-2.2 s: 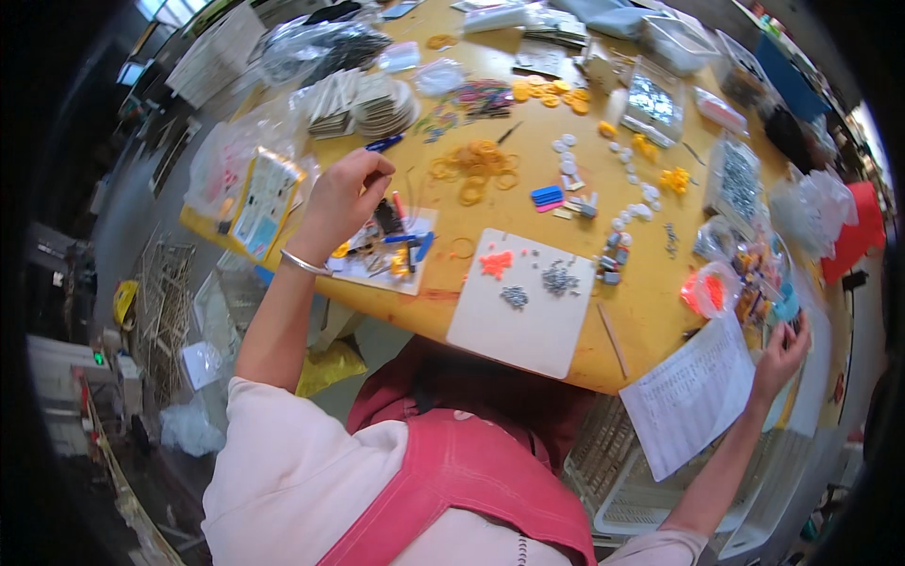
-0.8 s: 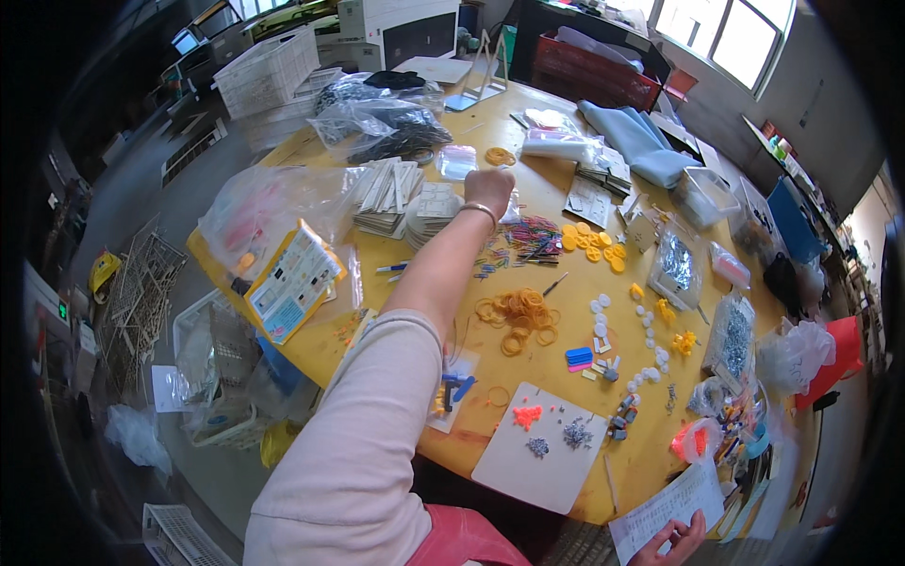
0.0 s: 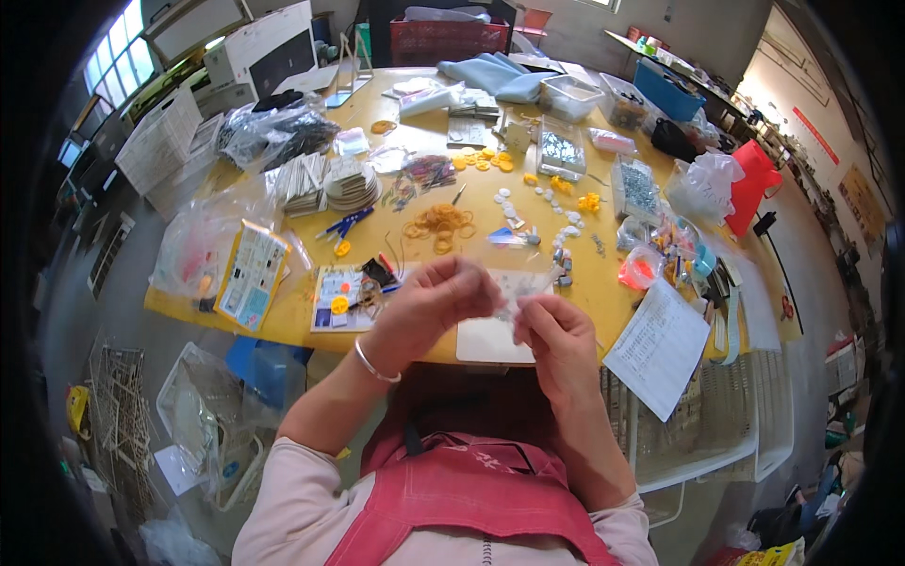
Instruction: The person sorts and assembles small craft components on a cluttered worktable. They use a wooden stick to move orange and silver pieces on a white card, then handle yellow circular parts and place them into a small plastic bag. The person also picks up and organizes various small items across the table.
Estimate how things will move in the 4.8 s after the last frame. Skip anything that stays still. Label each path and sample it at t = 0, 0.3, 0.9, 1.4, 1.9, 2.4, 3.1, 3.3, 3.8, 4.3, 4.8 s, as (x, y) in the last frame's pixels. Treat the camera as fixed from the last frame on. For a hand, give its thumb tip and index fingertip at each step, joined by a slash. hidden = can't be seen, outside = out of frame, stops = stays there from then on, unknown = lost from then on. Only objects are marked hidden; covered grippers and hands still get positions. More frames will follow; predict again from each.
small clear plastic bag: (516, 293) (516, 381) (515, 421) (524, 422) (512, 420) (525, 425) (526, 422) (525, 423) (524, 422) (524, 423) (523, 408)
colored paper clip: hidden hidden hidden hidden hidden hidden hidden hidden hidden (402, 214) (454, 251)
left hand: (467, 274)/(476, 284) (455, 350)/(453, 329) (513, 438)/(510, 443) (505, 425)/(501, 422) (506, 412)/(504, 403) (389, 188)/(390, 187) (388, 190)/(390, 190) (384, 190)/(386, 191) (384, 214)/(383, 211) (394, 217)/(391, 213) (441, 253)/(438, 247)
right hand: (529, 311)/(520, 303) (547, 390)/(549, 395) (512, 446)/(518, 449) (514, 442)/(522, 445) (491, 420)/(509, 394) (506, 428)/(526, 408) (505, 426)/(523, 411) (505, 425)/(523, 409) (504, 426)/(522, 411) (504, 426)/(522, 409) (500, 414)/(520, 393)

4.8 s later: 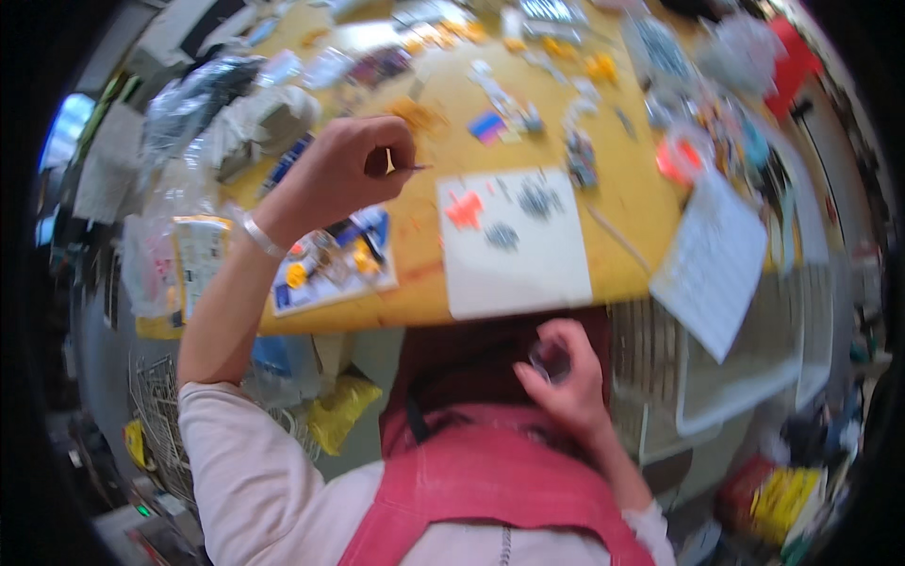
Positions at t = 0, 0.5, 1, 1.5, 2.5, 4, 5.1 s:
small clear plastic bag: (550, 361) (556, 399) (569, 391) (567, 382) (556, 372) (549, 358) (556, 357)
colored paper clip: (416, 168) (561, 414) hidden hidden hidden hidden hidden
left hand: (398, 176)/(390, 170) (527, 411)/(539, 405) (549, 449)/(575, 418) (557, 420)/(567, 399) (285, 167)/(273, 168) (404, 149)/(387, 153) (370, 147)/(361, 152)
right hand: (522, 372)/(544, 340) (513, 401)/(530, 355) (529, 405)/(549, 353) (534, 395)/(547, 344) (525, 390)/(543, 348) (521, 370)/(538, 337) (534, 366)/(551, 334)

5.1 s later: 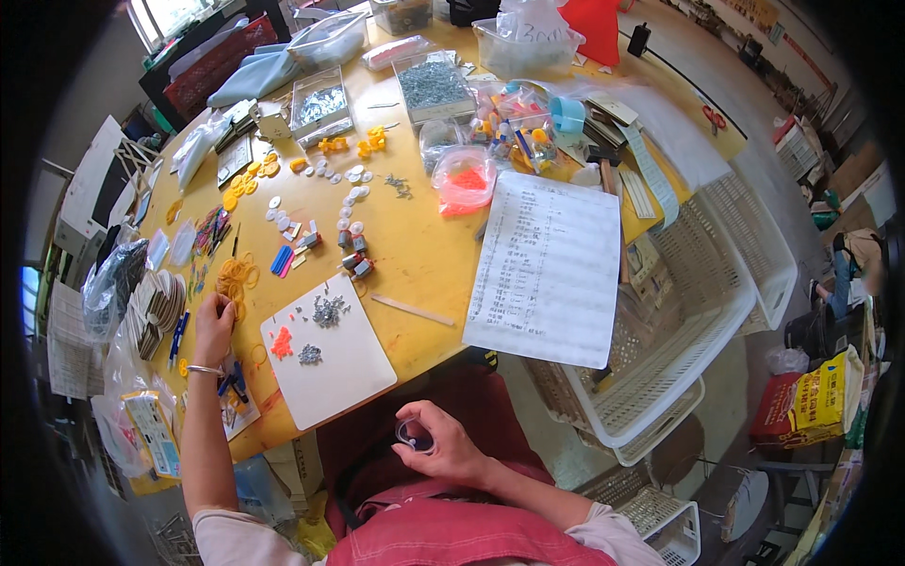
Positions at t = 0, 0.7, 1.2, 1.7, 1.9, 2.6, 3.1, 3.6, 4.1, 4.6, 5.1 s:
small clear plastic bag: (416, 434) (429, 429) (433, 427) (435, 420) (441, 416) (437, 427) (425, 447) (427, 452) (433, 450) (457, 459) (458, 453)
yellow plastic part: hidden hidden hidden hidden (367, 150) (344, 340) (413, 442) (419, 461) (434, 476) (448, 490) (451, 483)
small gray motor: (310, 241) (310, 241) (312, 239) hidden hidden hidden (393, 447) (401, 464) hidden hidden hidden
left hand: (230, 302)/(226, 309) (258, 270)/(255, 267) (322, 241)/(316, 230) (350, 155)/(343, 153) (375, 152)/(360, 145) (346, 348)/(362, 327) (420, 463)/(425, 442) (420, 475)/(422, 454) (411, 468)/(416, 451) (427, 463)/(451, 439) (439, 466)/(444, 443)
right hand: (398, 448)/(402, 415) (408, 444)/(413, 414) (413, 437)/(419, 411) (414, 428)/(421, 407) (419, 423)/(426, 402) (419, 437)/(428, 406) (401, 451)/(411, 419) (399, 457)/(409, 422) (401, 453)/(412, 425) (433, 468)/(434, 425) (435, 461)/(447, 386)

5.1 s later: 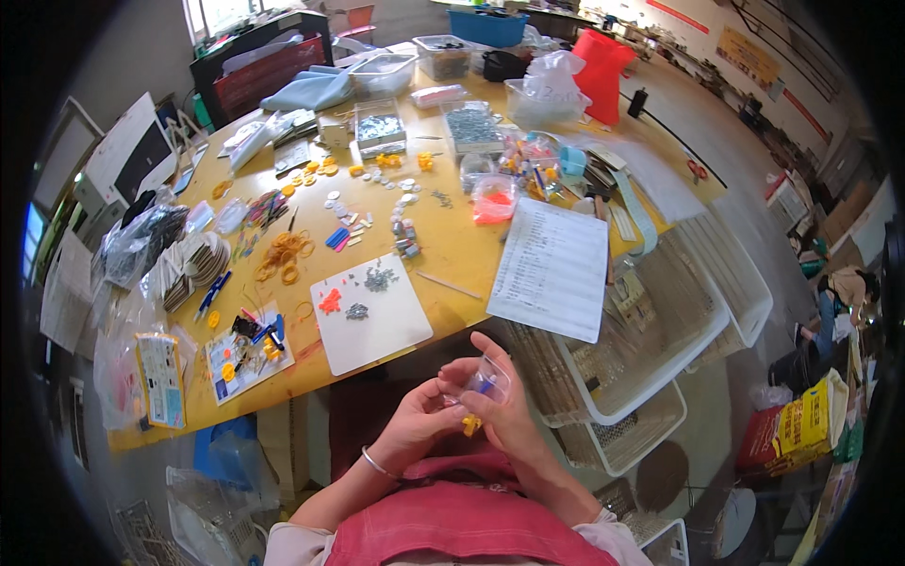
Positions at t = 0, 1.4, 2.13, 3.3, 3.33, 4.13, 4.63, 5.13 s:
small clear plastic bag: (479, 395) (473, 395) (461, 390) (482, 382) (481, 382) (480, 383) (474, 384) (477, 391)
small blue screwdriver: (485, 385) (474, 389) (464, 383) (483, 377) (483, 377) (480, 376) (476, 375) (479, 384)
yellow plastic part: (471, 423) (474, 415) (463, 410) (479, 397) (479, 396) stops
left hand: (462, 408)/(466, 391) (465, 413)/(467, 401) (454, 416)/(461, 409) (275, 227)/(269, 227) (276, 227)/(269, 227) (282, 230)/(279, 229) (298, 216)/(295, 211) (342, 205)/(346, 198)
right hand: (465, 390)/(475, 338) (481, 381)/(474, 347) (468, 373)/(459, 343) (492, 361)/(491, 345) (491, 361)/(490, 345) (488, 363)/(487, 347) (480, 366)/(480, 347) (485, 371)/(482, 351)

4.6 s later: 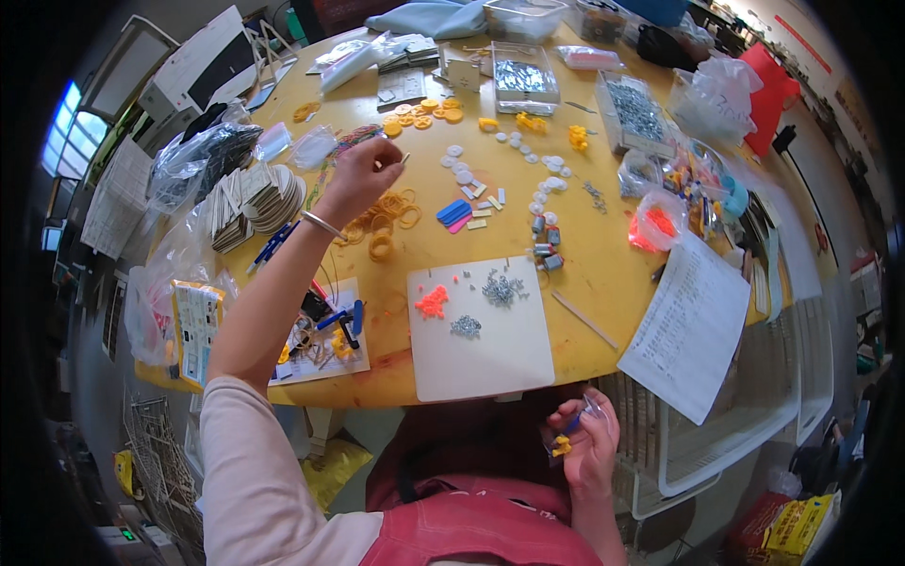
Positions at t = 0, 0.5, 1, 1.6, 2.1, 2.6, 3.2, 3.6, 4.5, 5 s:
small clear plastic bag: (568, 430) (570, 440) (593, 434) (602, 460) (574, 475) (565, 466) (584, 463) (587, 466) (595, 459) (590, 446)
small blue screwdriver: (574, 422) (574, 433) (606, 422) (612, 448) (581, 469) (570, 460) (598, 451) (597, 456) (605, 450) hidden
yellow plastic part: (561, 446) (564, 452) (585, 450) (590, 474) (562, 491) (555, 482) (574, 476) (574, 479) (581, 471) (579, 457)
small gray motor: hidden hidden (573, 439) (575, 462) hidden hidden (561, 467) (561, 468) (569, 461) hidden
left hand: (402, 168)/(399, 161) (470, 174)/(477, 165) (384, 193)/(393, 177) (463, 434)/(476, 415) (550, 474)/(557, 463) (544, 470)/(548, 460) (550, 466)/(563, 452) (551, 470)/(564, 453) (554, 470)/(567, 451) (546, 453)/(550, 428)
right hand: (584, 415)/(587, 389) (588, 424)/(588, 396) (627, 418)/(616, 387) (650, 443)/(630, 404) (603, 473)/(599, 428) (586, 460)/(579, 424) (620, 454)/(611, 412) (623, 455)/(612, 411) (634, 442)/(617, 408) (599, 430)/(602, 402)

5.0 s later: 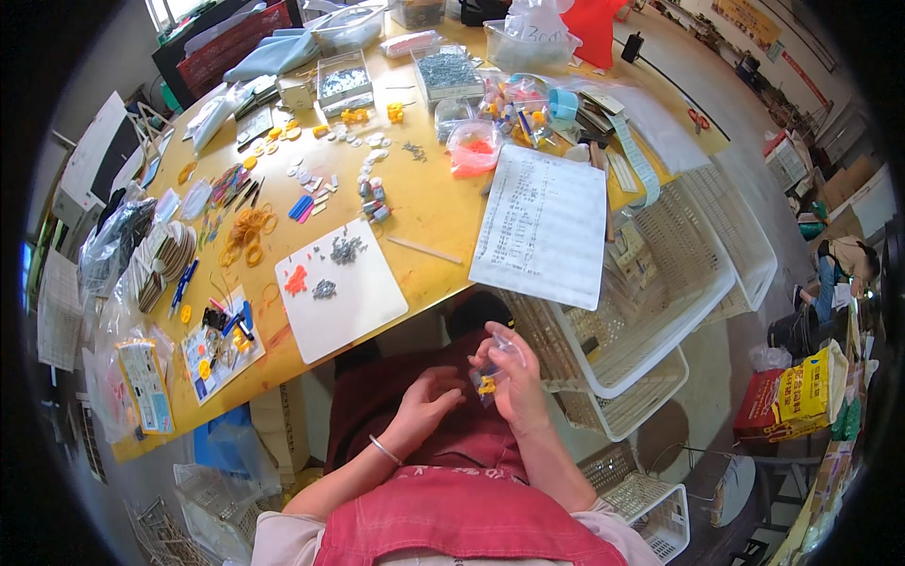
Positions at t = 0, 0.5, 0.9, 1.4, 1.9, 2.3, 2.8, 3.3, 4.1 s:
small clear plastic bag: (493, 371) (471, 355) (472, 354) (476, 353) (481, 353) (478, 358) (472, 360) (470, 359) (456, 361)
small blue screwdriver: hidden hidden hidden hidden (482, 339) (483, 348) (476, 352) (472, 350) (462, 348)
yellow plastic part: (486, 385) hidden hidden hidden (474, 370) (470, 378) (465, 379) (462, 379) (453, 384)
left hand: (459, 393)/(458, 371) (473, 373)/(472, 361) (484, 380)/(481, 372) (474, 377)/(476, 357) (244, 295)/(236, 270) (231, 300)/(226, 277) (252, 262)/(251, 260) (239, 249)/(241, 249) (257, 265)/(253, 263)
right hand: (492, 350)/(488, 327) (454, 363)/(466, 331) (457, 365)/(465, 330) (458, 371)/(471, 343) (472, 351)/(474, 324) (504, 339)/(481, 318) (489, 340)/(474, 321) (485, 340)/(469, 323) (456, 360)/(452, 331)

